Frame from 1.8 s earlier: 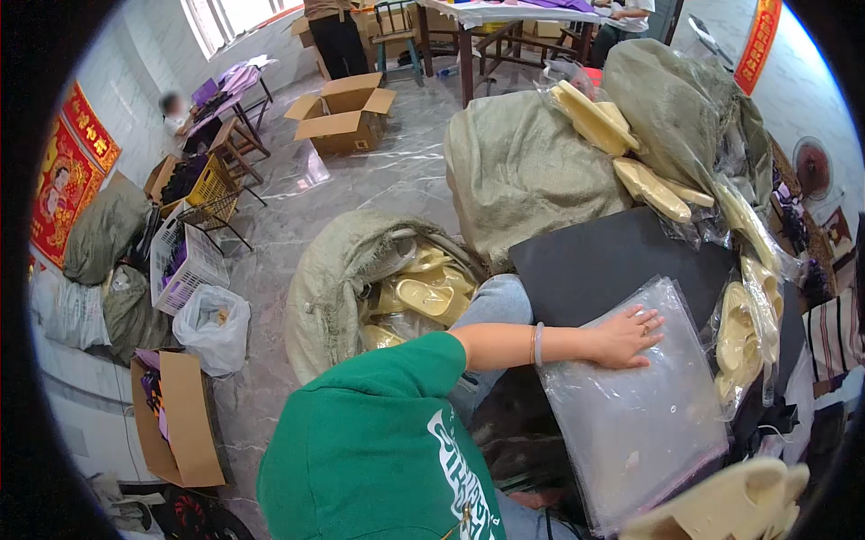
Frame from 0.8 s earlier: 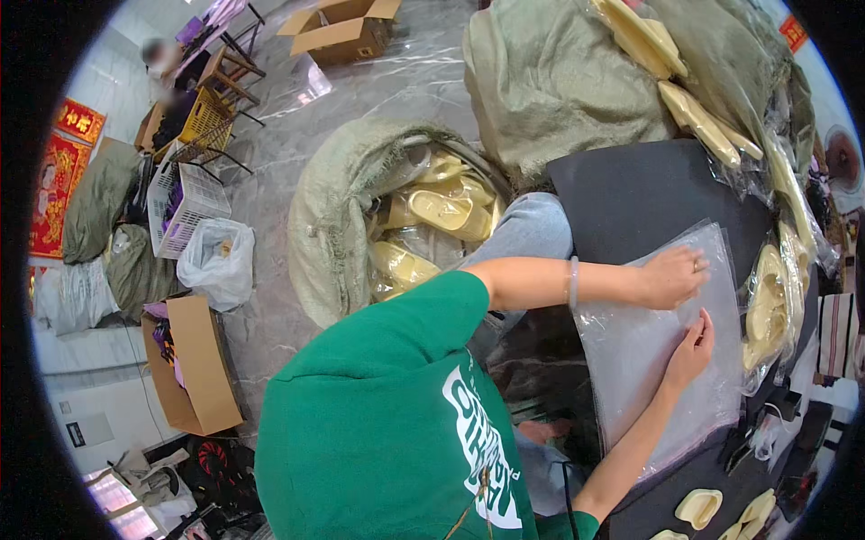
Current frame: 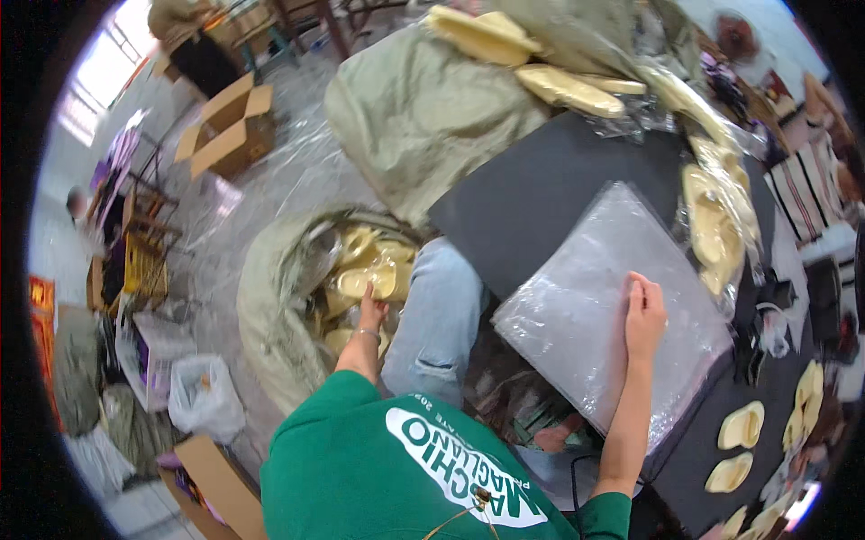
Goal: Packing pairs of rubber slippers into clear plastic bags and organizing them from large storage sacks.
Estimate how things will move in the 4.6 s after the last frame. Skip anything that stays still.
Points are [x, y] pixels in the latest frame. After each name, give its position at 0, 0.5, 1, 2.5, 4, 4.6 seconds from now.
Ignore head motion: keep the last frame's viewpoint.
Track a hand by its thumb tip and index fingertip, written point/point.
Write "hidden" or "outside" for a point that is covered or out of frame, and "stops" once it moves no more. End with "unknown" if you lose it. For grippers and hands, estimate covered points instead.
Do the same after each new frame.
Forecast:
bagged pair of yellow slippers: [374, 278] [343, 273] [538, 54] [638, 163] stops
bagged pair of yellow slippers: hidden hidden hidden hidden [360, 198] [675, 101]
left hand: [369, 279]/[381, 283] [328, 268]/[332, 268] [434, 96]/[447, 77] [368, 287]/[364, 286] [309, 197]/[305, 184] [660, 77]/[658, 53]

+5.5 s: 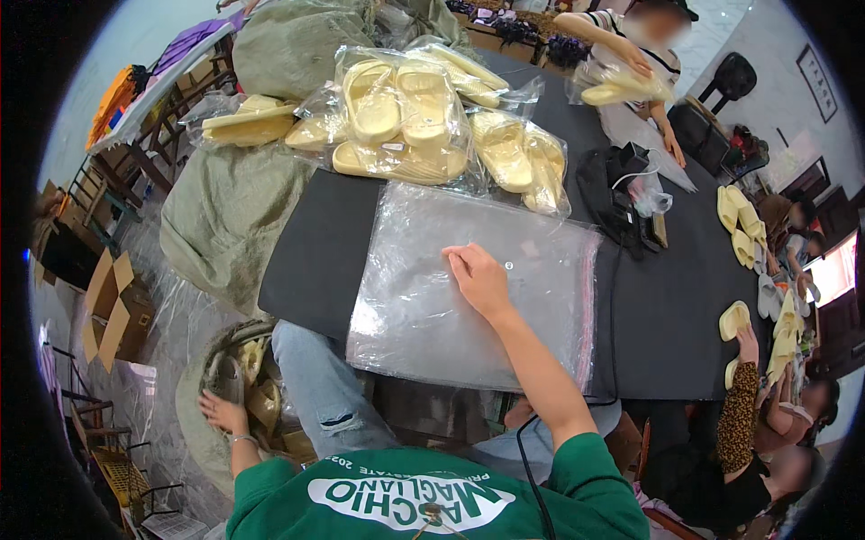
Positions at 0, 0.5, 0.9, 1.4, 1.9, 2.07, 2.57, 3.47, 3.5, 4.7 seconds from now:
bagged pair of grey slippers: hidden hidden hidden [244, 439] [170, 260] [187, 181] [438, 71] [498, 103] stops
open green woven sack: [243, 402] [248, 402] [254, 402] [253, 419] [247, 416] [247, 416] [247, 416] [252, 417] [255, 415] [256, 441]
left hand: [229, 401]/[205, 386] [258, 422]/[245, 406] [226, 449]/[210, 444] [214, 415]/[213, 414] [114, 307]/[121, 301] [129, 239]/[140, 224] [373, 119]/[411, 131] [302, 429]/[288, 420] [293, 428]/[279, 416] outside/[202, 535]

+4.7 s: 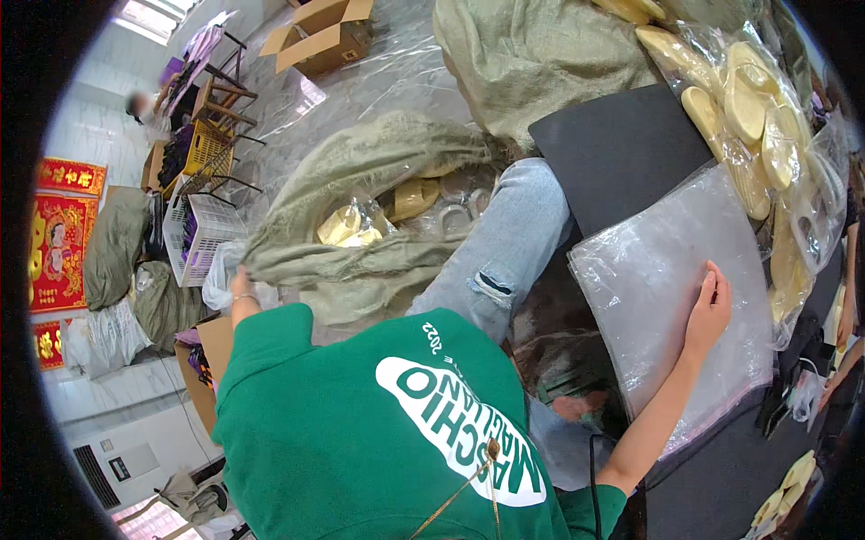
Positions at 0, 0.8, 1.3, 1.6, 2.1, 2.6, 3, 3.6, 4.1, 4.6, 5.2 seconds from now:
bagged pair of yellow slippers: [727, 151] [727, 151] [727, 151] [727, 151] [727, 151] [727, 151] [727, 151] [739, 160] [778, 159] [771, 166] [771, 166]
bagged pair of yellow slippers: [764, 115] [764, 115] [764, 115] [764, 115] [764, 115] [764, 115] [764, 115] [760, 118] [800, 131] [800, 141] [800, 141]
bagged pair of grey slippers: [816, 200] [816, 200] [816, 200] [816, 200] [816, 200] [816, 200] [816, 200] [807, 197] [830, 221] [836, 226] [836, 226]
bagged pair of yellow slippers: [354, 227] [354, 227] [354, 227] [356, 240] [346, 237] [521, 69] hidden [815, 106] hidden hidden hidden
bagged pair of yellow slippers: [629, 8] [629, 8] [629, 8] [629, 8] [629, 8] [629, 8] [629, 8] [629, 8] [629, 8] [629, 8] outside
pair of yellow ribbed slippers: [673, 57] [673, 57] [673, 57] [673, 57] [673, 57] [673, 57] [673, 57] [673, 57] [673, 57] [697, 59] [700, 64]
clear plastic bag: [680, 57] [680, 57] [680, 57] [680, 57] [680, 57] [680, 57] [680, 57] [680, 57] [680, 57] [706, 61] [708, 64]
open green woven sack: [372, 216] [392, 203] [394, 141] stops
left hand: [232, 251]/[237, 245] [432, 302]/[434, 293] [398, 292]/[395, 275] [399, 246]/[357, 223] [356, 233]/[353, 219] [411, 120]/[437, 81] unknown

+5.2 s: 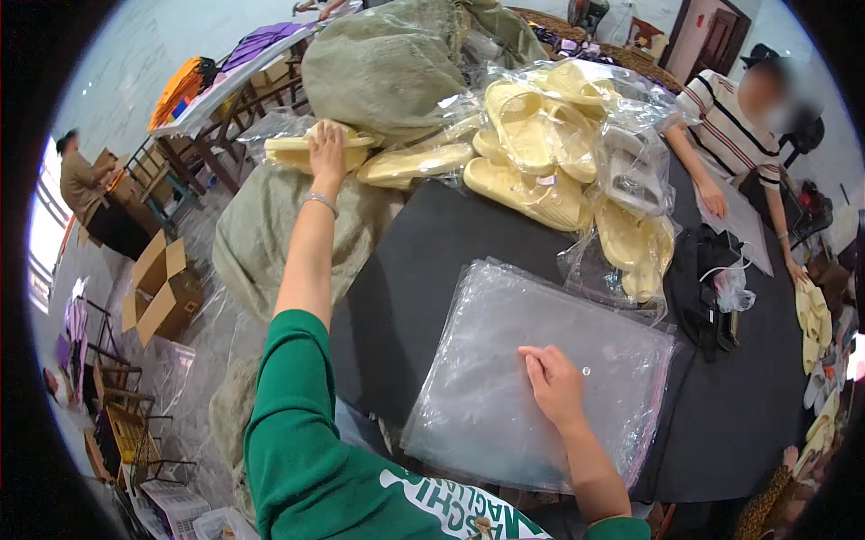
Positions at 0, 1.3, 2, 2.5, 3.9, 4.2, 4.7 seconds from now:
bagged pair of yellow slippers: [318, 148] [524, 34] [541, 75] [541, 75] hidden hidden hidden
pair of yellow ribbed slippers: [416, 161] [416, 161] [413, 154] [357, 140] [557, 403] [565, 413] [547, 405]
clear plastic bag: [423, 155] [423, 155] [419, 149] [377, 142] [576, 404] [588, 413] [568, 415]
left hand: [335, 157]/[334, 123] [461, 54]/[467, 39] [394, 170]/[397, 152] [337, 128]/[336, 123] [553, 339]/[567, 328] [516, 363]/[535, 334] [513, 309]/[516, 259]
right hand: [532, 359]/[525, 353] [524, 355]/[518, 351] [522, 355]/[516, 352] [524, 351]/[517, 348] [619, 467]/[602, 438] [617, 487]/[618, 453] [560, 508]/[567, 471]

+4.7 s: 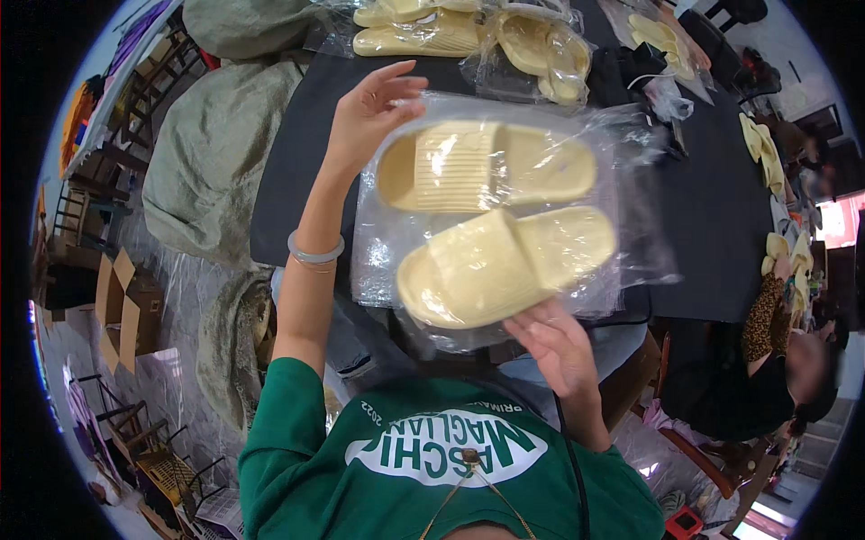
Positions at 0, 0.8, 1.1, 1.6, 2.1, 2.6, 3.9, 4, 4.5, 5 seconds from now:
pair of yellow ribbed slippers: [496, 216] [476, 216] [476, 216] [472, 213] [482, 191] [493, 182] [497, 200] [508, 203] [552, 203] [551, 202]
clear plastic bag: [520, 219] [493, 219] [490, 219] [482, 216] [473, 199] [481, 195] [485, 203] [484, 203] [472, 200] [460, 201]
left hand: [422, 107]/[415, 67] [383, 138]/[383, 123] [381, 144]/[374, 131] [384, 127]/[375, 128] [373, 93]/[367, 97] [430, 161]/[407, 125] [440, 234]/[425, 177] [442, 233]/[424, 174] [379, 228]/[358, 198] [364, 284]/[347, 278]
right hand: [545, 322]/[539, 281] [616, 217]/[628, 197] [640, 232]/[626, 225] [546, 241]/[527, 197] [489, 203]/[473, 181] [493, 180]/[481, 160] [500, 183]/[505, 162] [510, 184]/[515, 165] [552, 185]/[569, 167] [555, 186]/[570, 167]

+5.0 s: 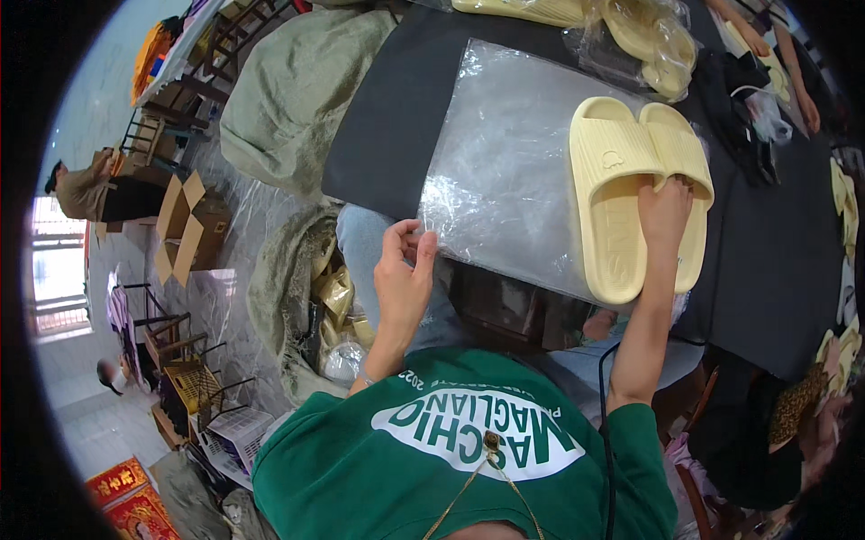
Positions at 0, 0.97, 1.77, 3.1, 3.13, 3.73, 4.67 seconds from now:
left hand: [432, 235]/[416, 226] [491, 171]/[491, 136] [511, 130]/[507, 96] [515, 136]/[507, 99] [515, 136]/[507, 99] [527, 137]/[513, 99] unknown

